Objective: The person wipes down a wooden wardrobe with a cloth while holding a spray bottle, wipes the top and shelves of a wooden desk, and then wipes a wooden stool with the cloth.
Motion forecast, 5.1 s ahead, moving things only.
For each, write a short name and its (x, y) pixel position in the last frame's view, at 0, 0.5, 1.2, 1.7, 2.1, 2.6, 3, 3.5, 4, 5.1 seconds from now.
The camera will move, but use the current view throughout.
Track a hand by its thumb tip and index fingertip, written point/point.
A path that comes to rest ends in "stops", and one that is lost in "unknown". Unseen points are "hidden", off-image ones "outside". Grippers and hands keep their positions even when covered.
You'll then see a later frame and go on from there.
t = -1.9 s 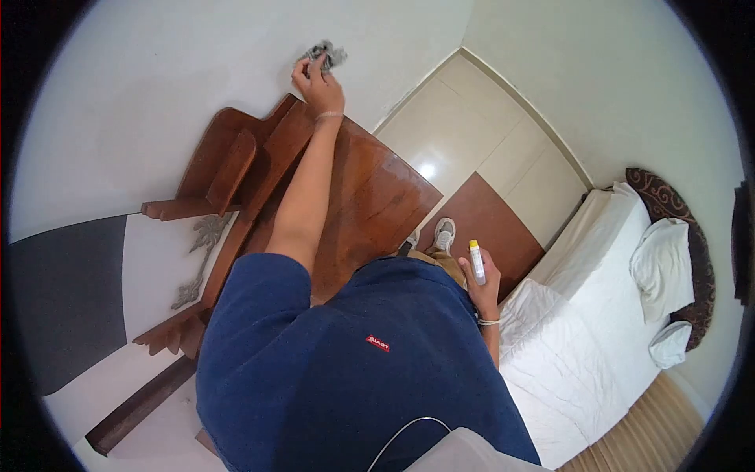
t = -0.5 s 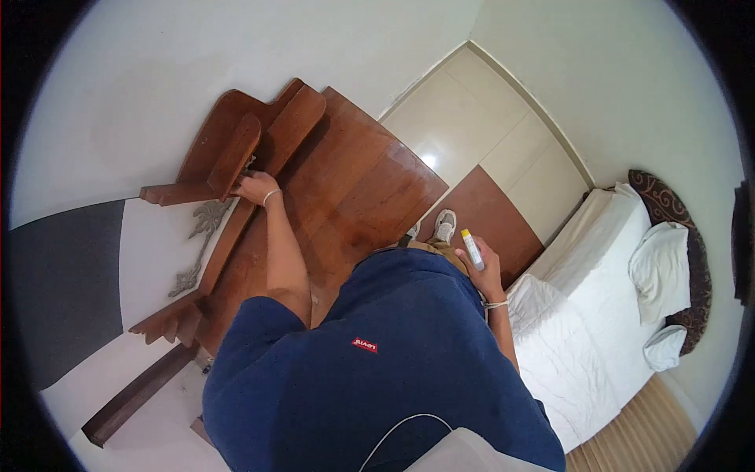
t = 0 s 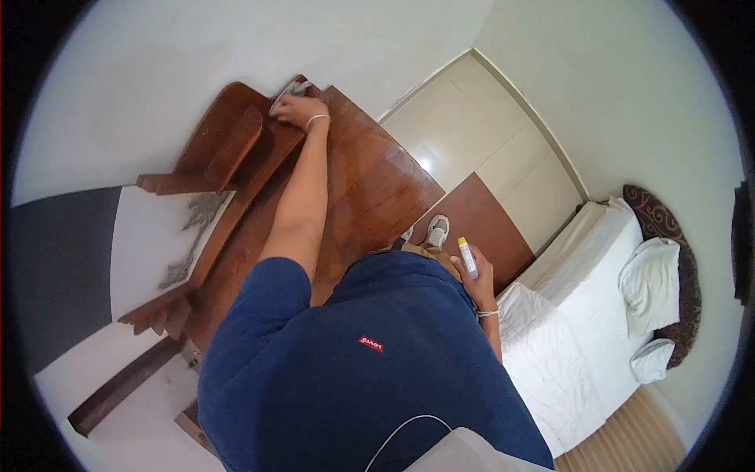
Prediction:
grey striped cloth: (291, 93) (318, 114) (290, 311) (367, 127) (436, 197) (328, 299) (280, 383) (255, 367) (309, 389) (272, 353)
spray bottle with yellow nozzle: (467, 258) (471, 258) (466, 247) (510, 283) (501, 283) (500, 277) (504, 320) (416, 364) (350, 374) (353, 438)
left hand: (302, 100)/(289, 100) (313, 128)/(318, 115) (290, 308)/(281, 305) (377, 137)/(365, 121) (436, 211)/(442, 196) (340, 309)/(328, 296) (289, 388)/(272, 382) (267, 372)/(253, 366) (305, 395)/(306, 389) (265, 351)/(265, 346)
right hand: (453, 259)/(462, 249) (457, 260)/(465, 249) (459, 256)/(460, 243) (498, 286)/(502, 276) (492, 289)/(495, 280) (492, 287)/(493, 277) (499, 330)/(494, 320) (411, 373)/(402, 361) (354, 380)/(342, 373) (352, 443)/(347, 432)

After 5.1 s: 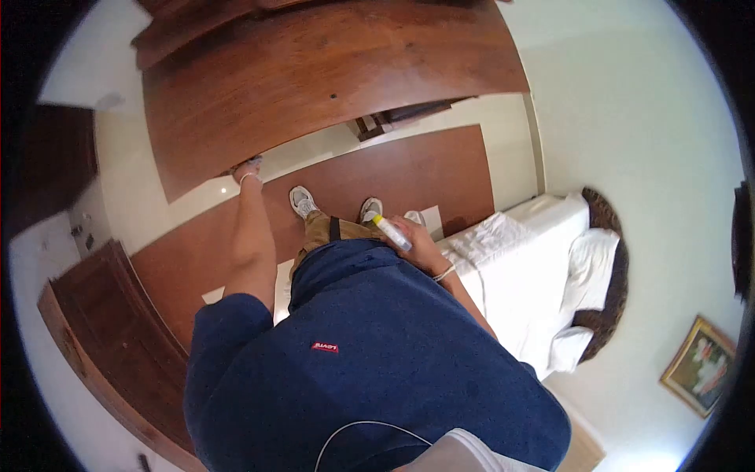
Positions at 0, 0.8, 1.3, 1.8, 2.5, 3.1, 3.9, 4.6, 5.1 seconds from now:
grey striped cloth: (251, 162) (341, 148) (369, 116) (355, 125) (350, 118) (397, 104) (457, 96) (379, 99) (374, 120)
spray bottle with yellow nozzle: (392, 232) (417, 183) (385, 178) (368, 166) (350, 163) (363, 165) (360, 166) (432, 143) (417, 142)
left hand: (248, 152)/(246, 152) (328, 146)/(336, 139) (366, 110)/(374, 112) (355, 122)/(357, 121) (351, 123)/(342, 106) (396, 104)/(404, 94) (450, 97)/(462, 98) (373, 107)/(388, 99) (367, 129)/(371, 114)
right hand: (386, 242)/(385, 223) (411, 187)/(413, 174) (379, 181)/(380, 173) (366, 172)/(364, 166) (354, 170)/(346, 164) (368, 172)/(359, 167) (368, 172)/(357, 167) (429, 142)/(430, 136) (414, 144)/(413, 137)

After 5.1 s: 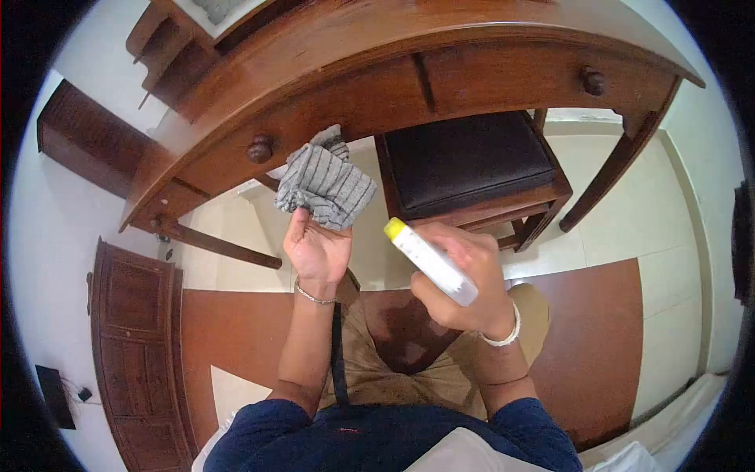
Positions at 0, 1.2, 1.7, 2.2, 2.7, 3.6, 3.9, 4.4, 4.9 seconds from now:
grey striped cloth: (323, 183) (148, 212) (152, 214) (148, 214) (145, 215) (224, 190) (260, 165) (219, 163) (346, 95)
spray bottle with yellow nozzle: (432, 263) (395, 248) (380, 249) (356, 263) (337, 292) (330, 310) (331, 314) (328, 334) (328, 341)
left hand: (295, 204)/(311, 165) (154, 210)/(154, 204) (159, 217)/(158, 213) (156, 217)/(154, 216) (156, 220)/(151, 215) (217, 208)/(204, 186) (243, 183)/(244, 161) (235, 160)/(220, 142) (334, 111)/(338, 85)
right hand: (425, 271)/(416, 240) (386, 257)/(368, 237) (372, 264)/(357, 247) (354, 272)/(338, 258) (337, 303)/(321, 285) (333, 321)/(316, 303) (335, 329)/(312, 306) (336, 349)/(310, 320) (340, 363)/(308, 325)

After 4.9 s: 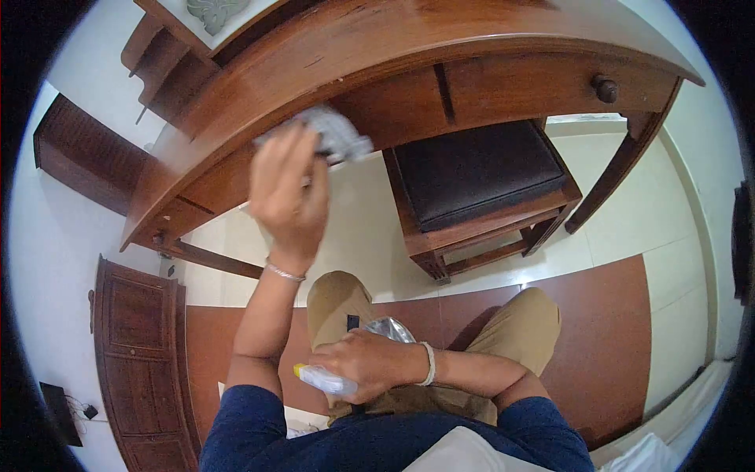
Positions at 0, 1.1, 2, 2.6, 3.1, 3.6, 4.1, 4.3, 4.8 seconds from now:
grey striped cloth: (324, 136) (398, 119) (582, 97) (512, 174) (454, 231) (519, 230) (548, 229) (461, 258) (420, 261)
spray bottle with yellow nozzle: (330, 376) (578, 281) (611, 268) (559, 299) (572, 328) (555, 332) (541, 319) (551, 327) (501, 363)
wooden stool with black cushion: (481, 189) (481, 189) (481, 189) (481, 189) (481, 189) (481, 189) (481, 189) (481, 189) (483, 215)
left hand: (313, 153)/(314, 127) (391, 145)/(424, 123) (556, 117)/(584, 108) (686, 137)/(703, 125) (437, 236)/(467, 227) (500, 236)/(537, 232) (531, 232)/(569, 222) (444, 260)/(476, 245) (403, 259)/(426, 249)
right hand: (343, 396)/(310, 362) (554, 273)/(567, 246) (600, 263)/(603, 250) (555, 300)/(561, 286) (558, 327)/(564, 320) (543, 327)/(549, 317) (529, 319)/(534, 311) (536, 325)/(540, 318) (480, 359)/(496, 336)

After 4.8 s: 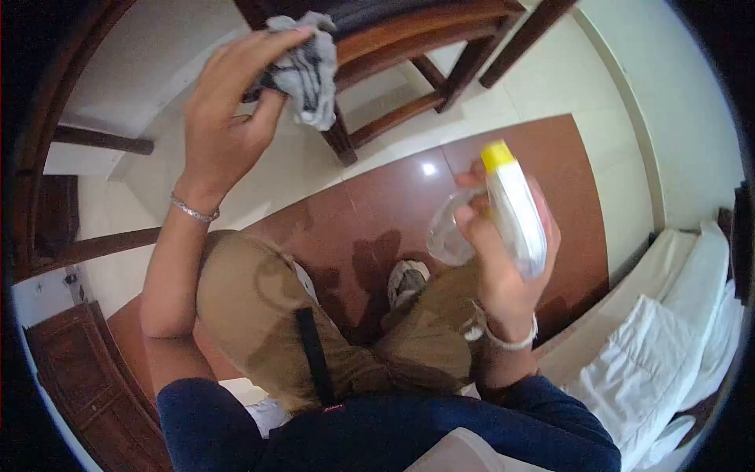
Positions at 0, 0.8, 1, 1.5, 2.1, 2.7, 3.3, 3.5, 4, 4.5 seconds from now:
grey striped cloth: (302, 68) (323, 92) (471, 140) (297, 74) (245, 18) (311, 281) (306, 37) (308, 41) (348, 276) outside
spray bottle with yellow nozzle: (507, 215) (464, 192) (484, 209) (501, 237) (496, 239) (561, 281) (546, 274) (531, 267) (526, 275) (514, 260)
wooden stool with black cushion: (389, 35) (377, 9) (392, 31) (415, 52) (405, 46) (407, 93) (407, 93) (407, 93) (407, 93) (452, 97)
left hand: (271, 83)/(309, 34) (303, 86)/(323, 66) (449, 144)/(470, 129) (269, 71)/(306, 42) (249, 34)/(280, 30) (333, 265)/(320, 316) (294, 40)/(306, 23) (303, 61)/(313, 36) (334, 291)/(342, 285) outside
right hand: (467, 216)/(478, 170) (435, 202)/(441, 164) (451, 213)/(464, 176) (455, 239)/(476, 203) (458, 245)/(478, 199) (516, 277)/(545, 231) (503, 270)/(523, 219) (483, 263)/(510, 212) (478, 270)/(506, 216) (468, 247)/(498, 206)

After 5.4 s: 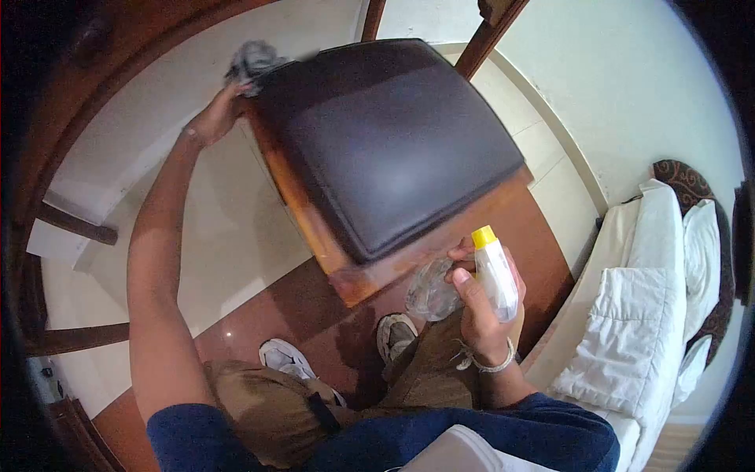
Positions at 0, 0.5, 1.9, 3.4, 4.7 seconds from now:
grey striped cloth: (255, 65) (131, 277) (138, 203) (285, 254) (223, 181)
spray bottle with yellow nozzle: (488, 276) (497, 286) (479, 314) (475, 334) (475, 343)
wooden stool with black cushion: (383, 159) (250, 162) (275, 212) (303, 191) (232, 160)
left hand: (237, 76)/(258, 82) (141, 294)/(143, 275) (140, 209)/(134, 195) (288, 290)/(311, 263) (224, 210)/(254, 183)
right hand: (455, 276)/(465, 245) (467, 288)/(476, 254) (452, 334)/(458, 279) (443, 347)/(447, 309) (454, 359)/(454, 332)

